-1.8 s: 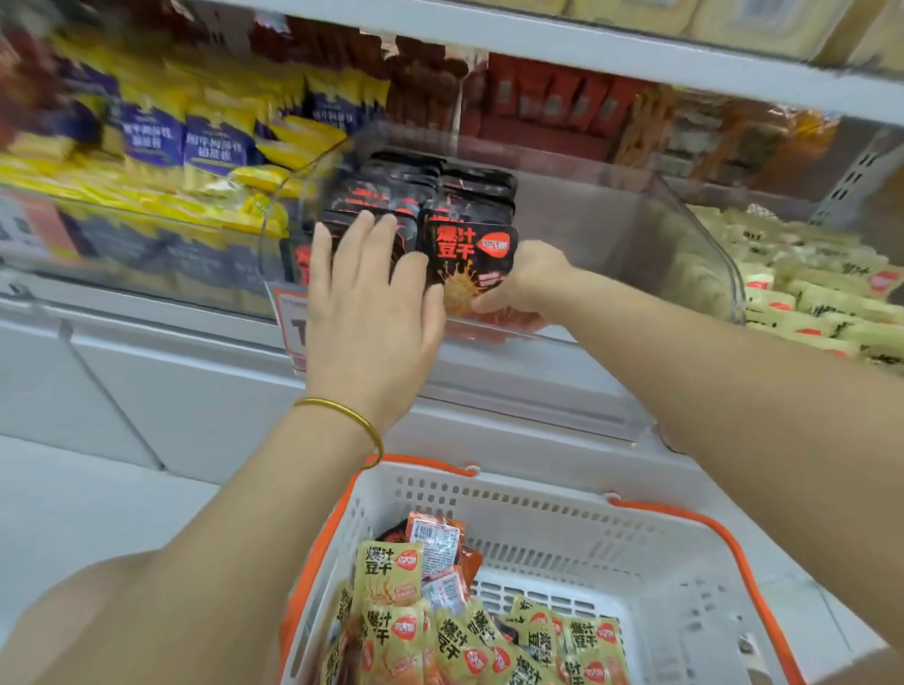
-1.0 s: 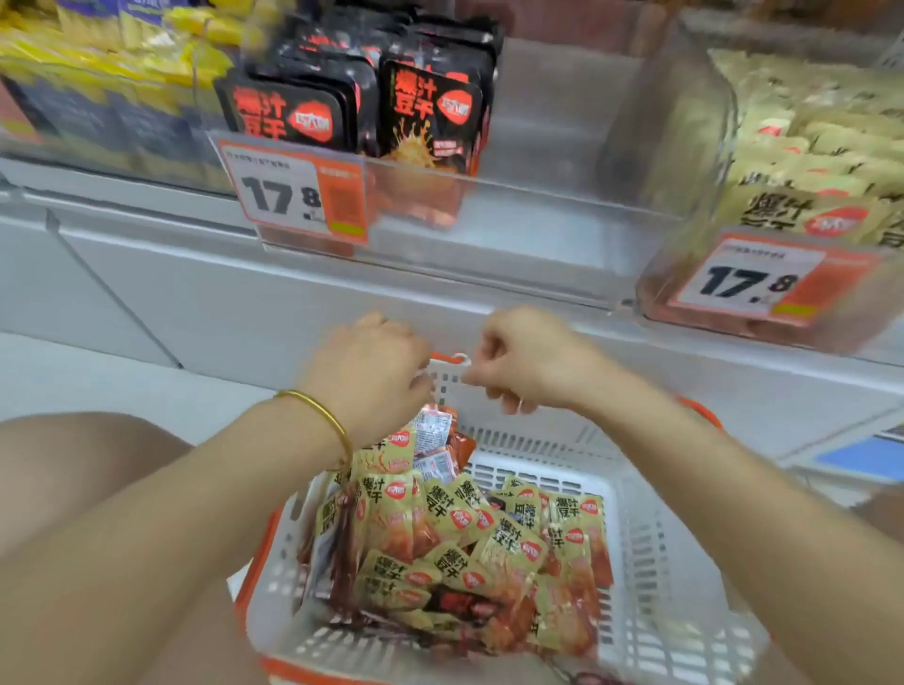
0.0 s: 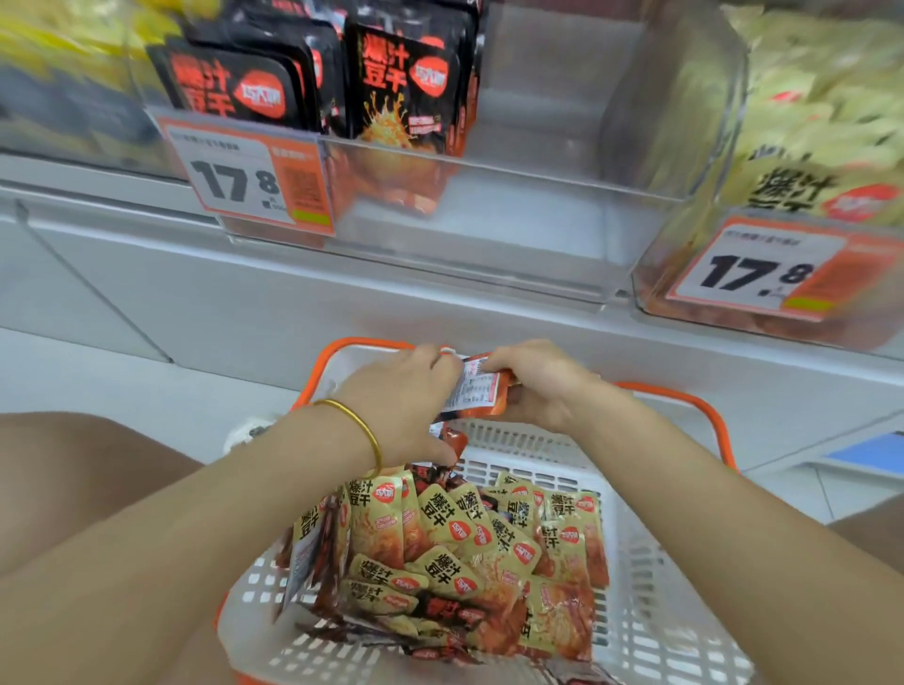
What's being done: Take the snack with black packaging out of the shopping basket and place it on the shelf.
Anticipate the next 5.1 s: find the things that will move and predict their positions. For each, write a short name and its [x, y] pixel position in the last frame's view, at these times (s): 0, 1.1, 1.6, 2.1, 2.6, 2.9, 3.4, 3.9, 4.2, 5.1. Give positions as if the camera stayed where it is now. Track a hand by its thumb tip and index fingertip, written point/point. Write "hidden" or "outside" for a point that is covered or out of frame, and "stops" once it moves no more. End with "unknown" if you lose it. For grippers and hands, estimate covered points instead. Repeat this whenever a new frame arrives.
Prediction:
black snack packet: [472, 387] [457, 373] [424, 88] [405, 113] [397, 121] [397, 121] [397, 121] [397, 121] [397, 121] hidden
black snack packet: [418, 426] [418, 426] [418, 426] [418, 426] [418, 426] [418, 426] [435, 425] [493, 422] [454, 369] [393, 123]
left hand: [457, 444]/[459, 369] [462, 319]/[466, 259] [332, 99]/[324, 79] [325, 100]/[322, 88] [408, 327]/[405, 325] [405, 340]/[403, 332] [419, 349]/[408, 353] [450, 413]/[448, 406] [422, 318]/[434, 304] [338, 112]/[333, 123]
right hand: [480, 372]/[478, 373] [447, 371]/[443, 346] [395, 119]/[439, 83] [372, 158]/[413, 161] [420, 319]/[456, 318] [441, 437]/[452, 438] [450, 434]/[456, 423] [548, 417]/[534, 404] [469, 346]/[460, 318] [383, 119]/[447, 51]

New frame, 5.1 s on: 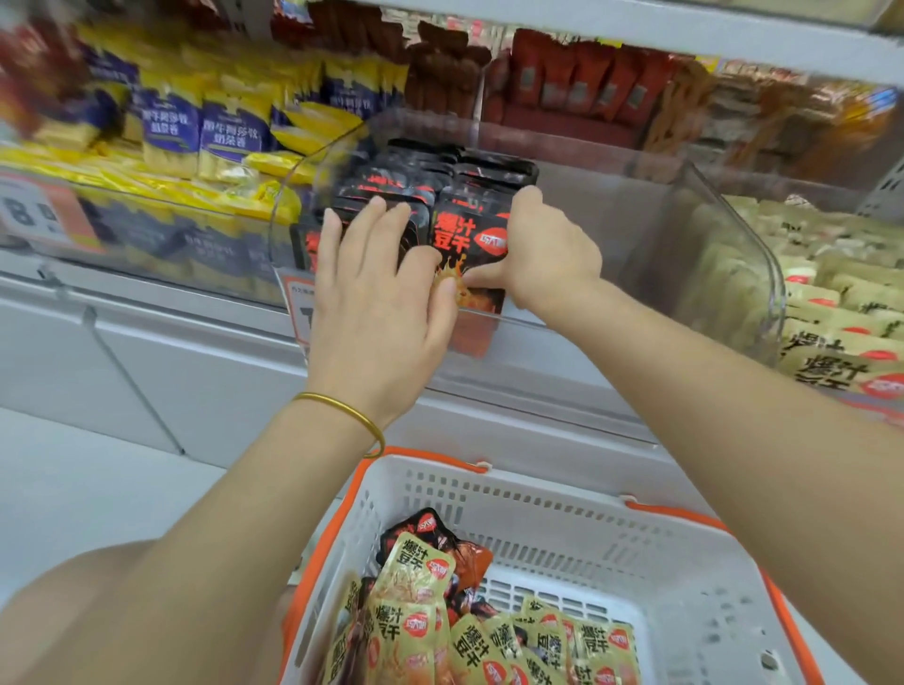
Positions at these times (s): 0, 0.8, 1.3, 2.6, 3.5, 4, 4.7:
black snack packet: [468, 275] [484, 326] [484, 326] hidden hidden hidden hidden
black snack packet: [446, 551] [455, 554] [439, 536] [468, 277] [465, 299] stops
black snack packet: hidden hidden hidden [447, 556] [447, 556] [457, 529] [571, 240]
left hand: [443, 281]/[425, 279] [452, 523]/[437, 492] [453, 525]/[440, 498] [430, 286]/[419, 259] [438, 492]/[427, 465] [429, 482]/[430, 464] [448, 232]/[429, 180]
right hand: [458, 272]/[516, 224] [489, 565]/[489, 564] [470, 537]/[470, 554] [463, 289]/[501, 283] [464, 539]/[457, 548] [467, 509]/[463, 521] [545, 239]/[566, 200]

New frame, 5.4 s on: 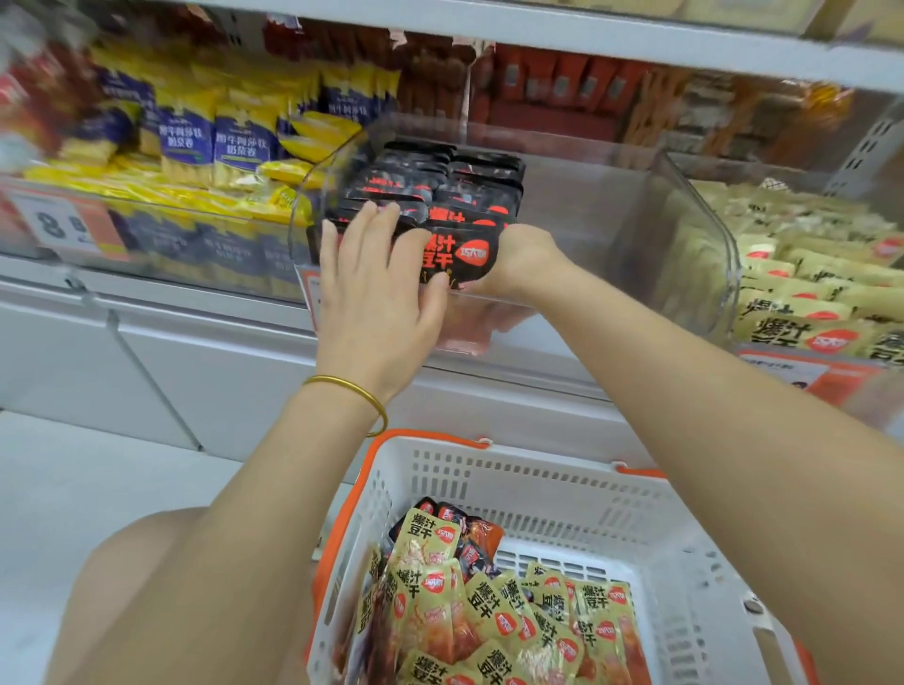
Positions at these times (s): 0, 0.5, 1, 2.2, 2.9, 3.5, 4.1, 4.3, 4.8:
black snack packet: [470, 530] [470, 530] [448, 520] [470, 505] [477, 235] [463, 292] [457, 284] [457, 292] [457, 292]
left hand: [438, 276]/[418, 246] [455, 406]/[454, 396] [446, 436]/[434, 418] [486, 458]/[479, 450] [413, 256]/[407, 229] [417, 274]/[419, 268] [423, 289]/[429, 278] [469, 410]/[466, 408] [447, 468]/[440, 453]
right hand: [455, 293]/[478, 284] [485, 440]/[497, 439] [469, 527]/[460, 515] [501, 500]/[501, 461] [476, 240]/[508, 198] [468, 285]/[487, 242] [475, 257]/[526, 208] [491, 403]/[519, 399] [482, 539]/[472, 537]

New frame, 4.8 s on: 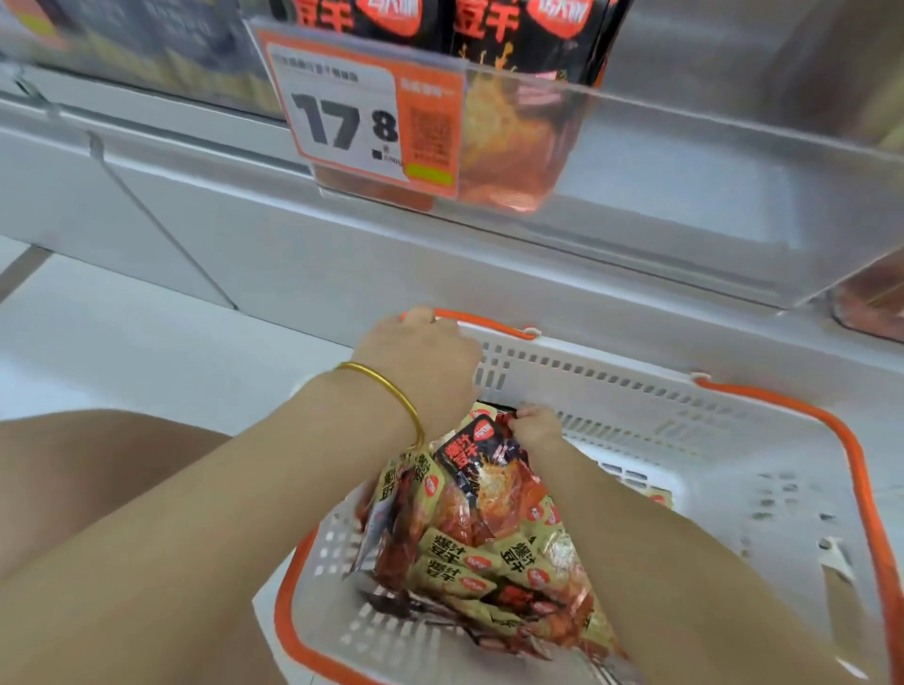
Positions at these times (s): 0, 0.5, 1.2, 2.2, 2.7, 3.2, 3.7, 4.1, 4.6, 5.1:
black snack packet: hidden [496, 423] [578, 404] outside [528, 85] [549, 124] [549, 124] [549, 124] [549, 124] hidden
black snack packet: hidden hidden hidden [527, 456] [527, 456] [527, 456] [519, 452] [582, 389] outside [529, 124]
left hand: [480, 363]/[474, 342] [481, 362]/[472, 341] [559, 467]/[555, 366] [415, 51]/outside [448, 123]/[488, 67] [542, 394]/[543, 378] [518, 391]/[515, 377] [544, 347]/[534, 321] outside [499, 1]/outside
right hand: [516, 431]/[505, 428] [491, 423]/[492, 421] [622, 376]/[626, 379] outside [575, 59]/outside [588, 445]/[583, 448] [527, 447]/[552, 463] [584, 347]/[600, 366] outside outside

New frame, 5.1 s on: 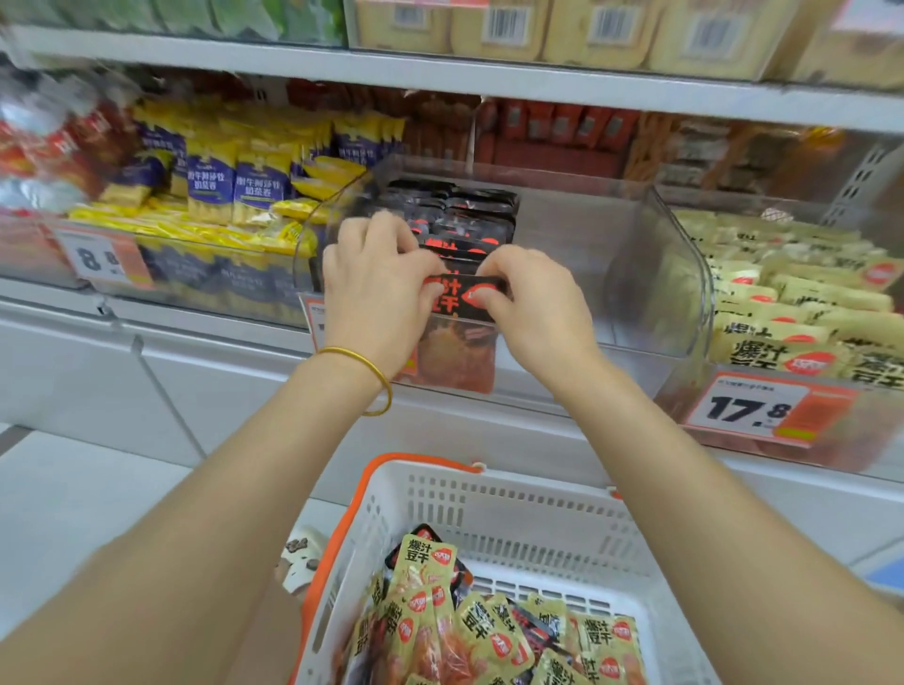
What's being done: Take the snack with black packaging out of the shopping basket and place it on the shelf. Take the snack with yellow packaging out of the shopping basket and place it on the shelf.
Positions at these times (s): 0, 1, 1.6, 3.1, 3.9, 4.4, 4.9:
black snack packet: [459, 328] [430, 318] [430, 318] hidden hidden hidden hidden
black snack packet: hidden [536, 618] [553, 567] [463, 327] [444, 326] stops
yellow snack packet: outside outside outside outside outside outside [657, 608]
left hand: [434, 283]/[433, 265] [516, 540]/[518, 543] [524, 539]/[529, 502] [436, 291]/[441, 243] [498, 407]/[509, 389] [528, 559]/[525, 554] [632, 550]/[620, 532]
right hand: [473, 280]/[477, 275] [561, 620]/[553, 602] [573, 528]/[573, 535] [438, 343]/[452, 342] [568, 348]/[570, 314] [588, 684]/[587, 675] [648, 562]/[644, 556]

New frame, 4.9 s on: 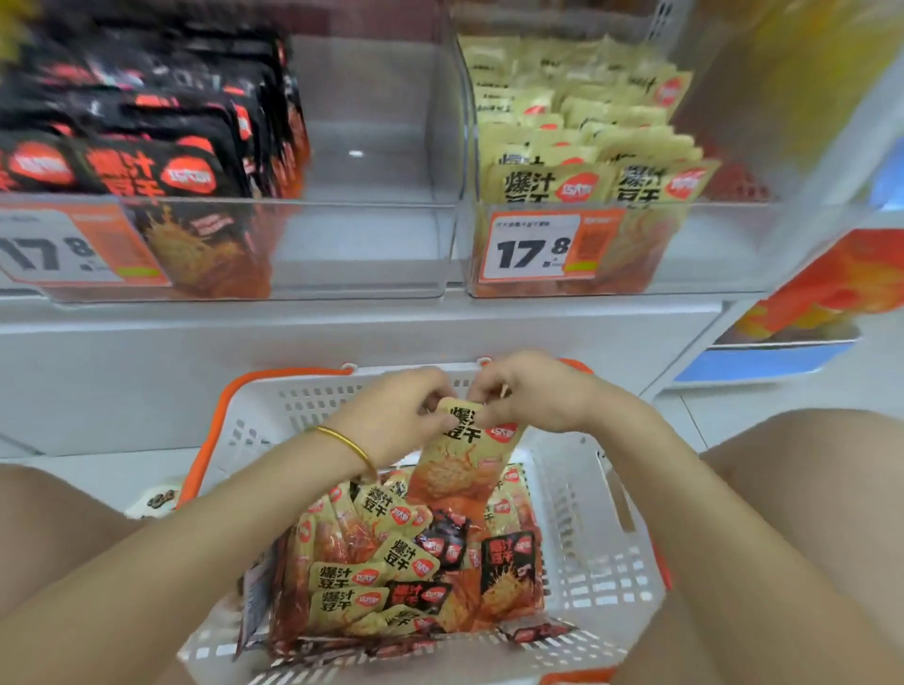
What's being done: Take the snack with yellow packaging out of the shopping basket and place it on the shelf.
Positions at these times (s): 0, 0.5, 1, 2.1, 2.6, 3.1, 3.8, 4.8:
yellow snack packet: [463, 456] [830, 86] [655, 121] hidden hidden [754, 89] hidden hidden
yellow snack packet: hidden [440, 476] [440, 476] [467, 472] [462, 477] [631, 279] [632, 135] hidden
yellow snack packet: [384, 511] [384, 511] [384, 511] [384, 511] [384, 511] [384, 511] [384, 511] [441, 500]
left hand: [459, 411]/[451, 398] [668, 58]/[658, 33] [681, 98]/[633, 102] [457, 421]/[459, 423] [457, 436]/[454, 409] [667, 200]/[662, 178] [687, 124]/[647, 102] [413, 409]/[414, 408]
right hand: [475, 417]/[473, 413] [780, 93]/[805, 62] [630, 135]/[647, 133] [488, 479]/[497, 478] [476, 440]/[479, 450] [695, 269]/[689, 253] [640, 150]/[662, 132] [463, 476]/[471, 461]

